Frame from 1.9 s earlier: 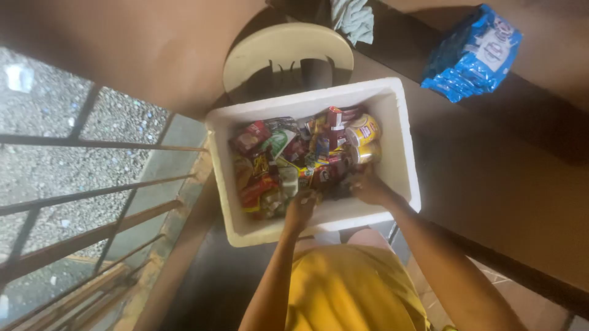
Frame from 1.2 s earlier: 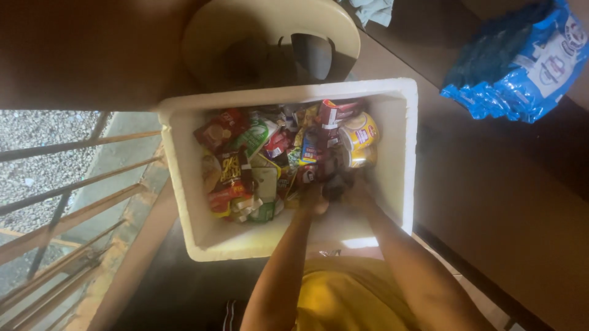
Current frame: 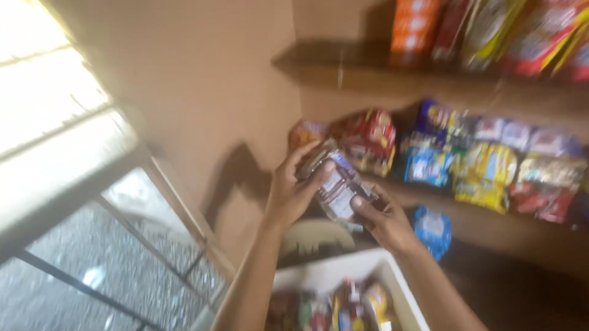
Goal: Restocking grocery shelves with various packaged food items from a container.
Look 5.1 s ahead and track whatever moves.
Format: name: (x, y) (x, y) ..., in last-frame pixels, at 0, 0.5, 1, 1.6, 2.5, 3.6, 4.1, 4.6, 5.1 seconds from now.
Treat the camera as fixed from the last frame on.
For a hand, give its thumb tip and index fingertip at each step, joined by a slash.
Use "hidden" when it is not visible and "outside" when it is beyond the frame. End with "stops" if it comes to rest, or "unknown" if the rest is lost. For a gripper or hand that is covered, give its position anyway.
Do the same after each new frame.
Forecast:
dark brown snack packet: (337, 184) (383, 73) (372, 24) (384, 9) (335, 137) (518, 202) outside outside outside
left hand: (334, 173)/(323, 148) (379, 10)/outside outside outside (302, 125)/(295, 103) (498, 215)/(477, 174) outside outside outside
right hand: (357, 205)/(353, 189) (382, 122)/(391, 89) (387, 113)/(444, 43) (373, 105)/(382, 65) (384, 145)/(400, 110) (550, 219)/(555, 203) outside outside outside

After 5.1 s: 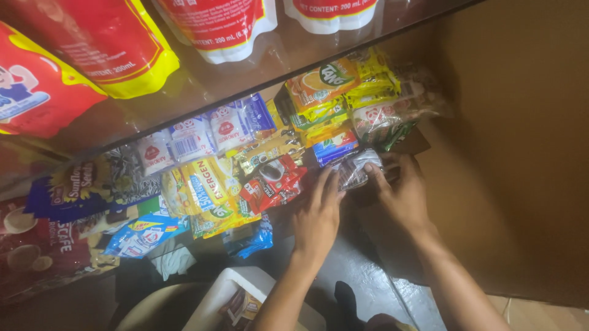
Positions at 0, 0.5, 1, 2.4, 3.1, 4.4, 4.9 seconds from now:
dark brown snack packet: (357, 169) (357, 182) (237, 181) (241, 195) stops
left hand: (344, 197)/(334, 175) (333, 213)/(339, 189) (241, 207)/(227, 187) (235, 230)/(218, 213) outside outside unknown
right hand: (369, 168)/(383, 157) (378, 178)/(391, 171) (271, 181)/(283, 161) (264, 205)/(266, 188) outside outside outside

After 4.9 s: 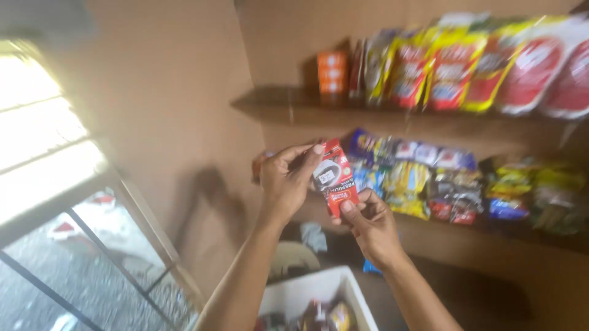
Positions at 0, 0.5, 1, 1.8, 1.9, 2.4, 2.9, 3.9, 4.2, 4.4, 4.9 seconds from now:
red coffee sachet: (335, 177) (371, 156) (368, 161) (336, 233) (337, 250) (379, 269) (503, 260) (534, 216) (534, 216) (546, 209) (496, 174)
left hand: (318, 149)/(322, 148) (339, 124)/(347, 99) (341, 164)/(355, 132) (319, 247)/(302, 221) (318, 258)/(307, 232) (362, 285)/(352, 260) (487, 272)/(482, 253) (525, 241)/(528, 228) (520, 240)/(524, 227) (525, 235)/(536, 221) (481, 186)/(484, 176)
right hand: (346, 204)/(350, 205) (389, 190)/(400, 175) (379, 185)/(388, 153) (363, 236)/(376, 205) (361, 253)/(361, 232) (403, 272)/(405, 261) (530, 272)/(533, 266) (536, 237)/(549, 226) (535, 239)/(543, 229) (559, 235)/(557, 224) (496, 189)/(498, 179)

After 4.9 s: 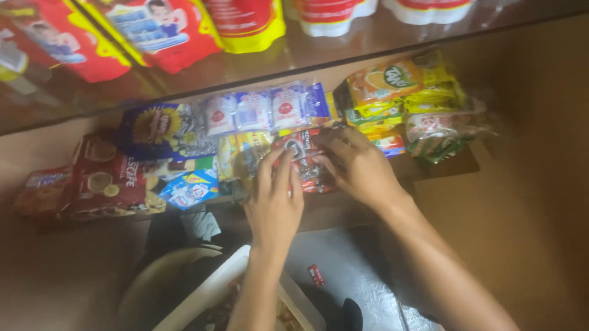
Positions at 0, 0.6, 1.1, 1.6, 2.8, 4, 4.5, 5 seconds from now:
red coffee sachet: (302, 151) (294, 165) stops
left hand: (295, 168)/(292, 150) (270, 272)/(260, 259) outside outside outside unknown
right hand: (318, 160)/(318, 142) (252, 269)/(249, 263) outside outside outside unknown

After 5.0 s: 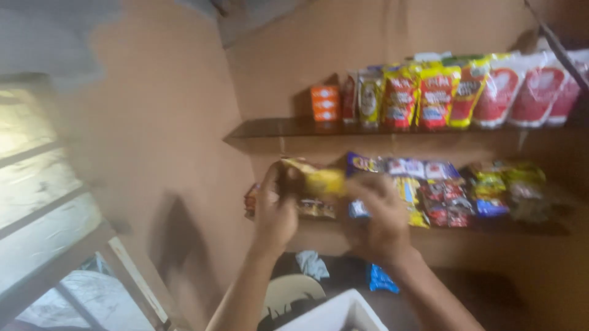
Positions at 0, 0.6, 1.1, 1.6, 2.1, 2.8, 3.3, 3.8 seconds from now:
yellow oyster sauce sachet: (315, 178) (397, 227) (512, 225) (510, 210) (502, 210) (498, 223) stops
left hand: (295, 171)/(304, 168) (379, 238)/(375, 231) (503, 242)/(499, 236) (500, 234)/(495, 227) (498, 234)/(492, 224) outside/(414, 328) outside outside
right hand: (339, 197)/(346, 184) (412, 236)/(414, 224) (526, 243)/(528, 240) (516, 228)/(518, 219) (519, 234)/(511, 222) (410, 325)/(406, 324) outside outside

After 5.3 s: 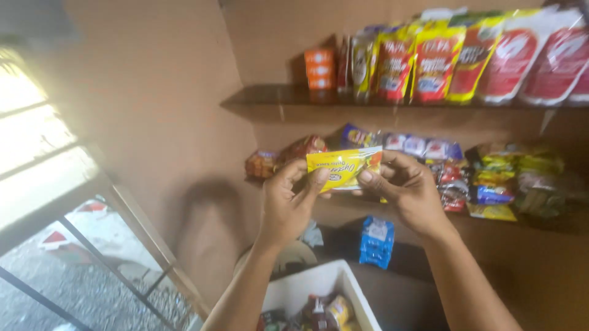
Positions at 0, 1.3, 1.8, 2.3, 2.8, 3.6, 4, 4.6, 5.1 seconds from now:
yellow oyster sauce sachet: (344, 169) (343, 122) (332, 154) (306, 170) (377, 224) (493, 207) (483, 204) (482, 211) hidden
left hand: (325, 170)/(330, 165) (329, 144)/(333, 132) (302, 152)/(318, 147) (288, 171)/(296, 168) (371, 239)/(359, 213) (484, 216)/(480, 208) (479, 212)/(472, 202) (443, 271)/(433, 257) outside
right hand: (366, 173)/(361, 156) (365, 178)/(373, 142) (365, 163)/(368, 144) (322, 183)/(332, 158) (394, 227)/(403, 213) (507, 206)/(507, 202) (499, 204)/(498, 197) (437, 246)/(438, 247) outside

